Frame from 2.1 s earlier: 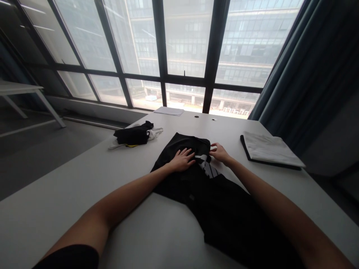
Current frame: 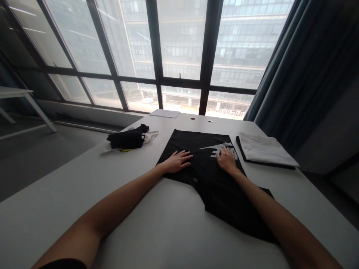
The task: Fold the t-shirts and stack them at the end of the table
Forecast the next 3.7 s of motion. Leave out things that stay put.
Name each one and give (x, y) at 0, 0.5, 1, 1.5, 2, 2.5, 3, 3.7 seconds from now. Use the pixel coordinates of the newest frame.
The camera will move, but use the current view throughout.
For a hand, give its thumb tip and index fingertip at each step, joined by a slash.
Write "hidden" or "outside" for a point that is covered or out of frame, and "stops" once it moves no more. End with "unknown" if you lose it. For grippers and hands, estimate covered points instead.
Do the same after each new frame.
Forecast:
black Nike t-shirt: (209, 170) (206, 162) (204, 153) (205, 152) (204, 152) (201, 164) (200, 165) (198, 165)
left hand: (190, 164)/(193, 156) (187, 162)/(186, 153) (185, 155)/(186, 148) (185, 158)/(186, 156) (183, 150)/(184, 151) (178, 175)/(185, 177) (185, 163)/(193, 154) (167, 145)/(170, 143)
right hand: (217, 154)/(220, 149) (205, 175)/(209, 165) (207, 161)/(209, 155) (202, 172)/(203, 166) (208, 162)/(204, 163) (211, 162)/(206, 164) (205, 171)/(204, 162) unknown

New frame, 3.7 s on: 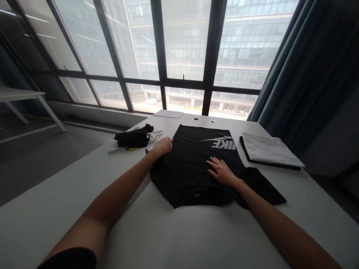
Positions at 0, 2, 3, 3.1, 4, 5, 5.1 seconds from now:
black Nike t-shirt: (201, 164) (199, 192) (201, 189) (201, 189) (201, 173) (202, 171) (202, 170)
left hand: (171, 145)/(174, 142) (182, 137)/(181, 129) (192, 145)/(189, 139) (193, 151)/(190, 144) (198, 174)/(198, 162) (195, 209)/(201, 200) (185, 222)/(189, 211)

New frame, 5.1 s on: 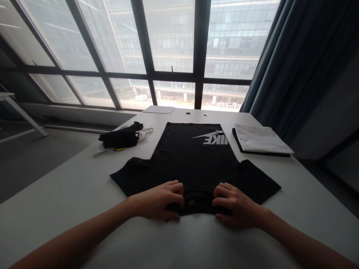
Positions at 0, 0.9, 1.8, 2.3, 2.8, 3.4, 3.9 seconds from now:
black Nike t-shirt: (195, 166) (193, 168) (194, 169) (193, 169) (193, 169) (193, 182) (195, 188)
left hand: (179, 220)/(183, 209) (180, 198)/(188, 197) (183, 198)/(193, 181) (183, 197)/(192, 181) (183, 201)/(192, 181) (175, 171)/(174, 159) (181, 185)/(186, 169)
right hand: (217, 218)/(215, 210) (220, 191)/(210, 183) (228, 174)/(227, 161) (242, 167)/(247, 158) (225, 182)/(220, 167) (216, 197)/(209, 181) (213, 204)/(207, 186)

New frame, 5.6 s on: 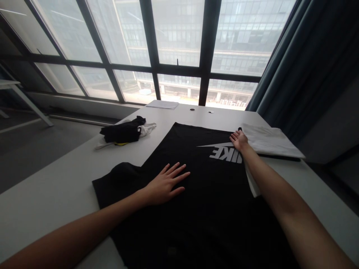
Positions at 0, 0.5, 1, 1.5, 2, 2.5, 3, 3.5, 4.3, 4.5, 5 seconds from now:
black Nike t-shirt: (196, 187) (196, 187) (199, 171) (196, 171) (196, 172) (197, 169) stops
right hand: (236, 130)/(228, 130) (204, 165)/(208, 154) (210, 150)/(212, 143) (187, 176)/(186, 167) (187, 181)/(185, 171) (187, 182)/(185, 171) (185, 182)/(184, 168) unknown

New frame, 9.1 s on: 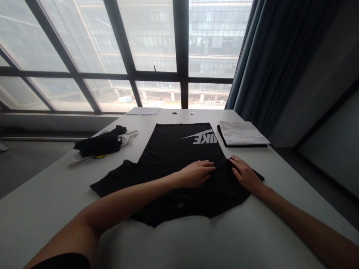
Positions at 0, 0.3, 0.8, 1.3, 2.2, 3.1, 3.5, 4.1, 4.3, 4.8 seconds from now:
left hand: (209, 178)/(217, 170) (231, 186)/(231, 169) (235, 205)/(237, 203) (237, 210)/(238, 208) (230, 191)/(228, 173) (232, 194)/(229, 172) unknown
right hand: (233, 167)/(228, 159) (232, 171)/(229, 162) (233, 171)/(230, 162) (233, 171)/(230, 162) (233, 172)/(226, 163) (236, 168)/(236, 160) (235, 169)/(237, 161) (244, 165)/(243, 160) (246, 166)/(247, 161) (246, 166)/(246, 164)

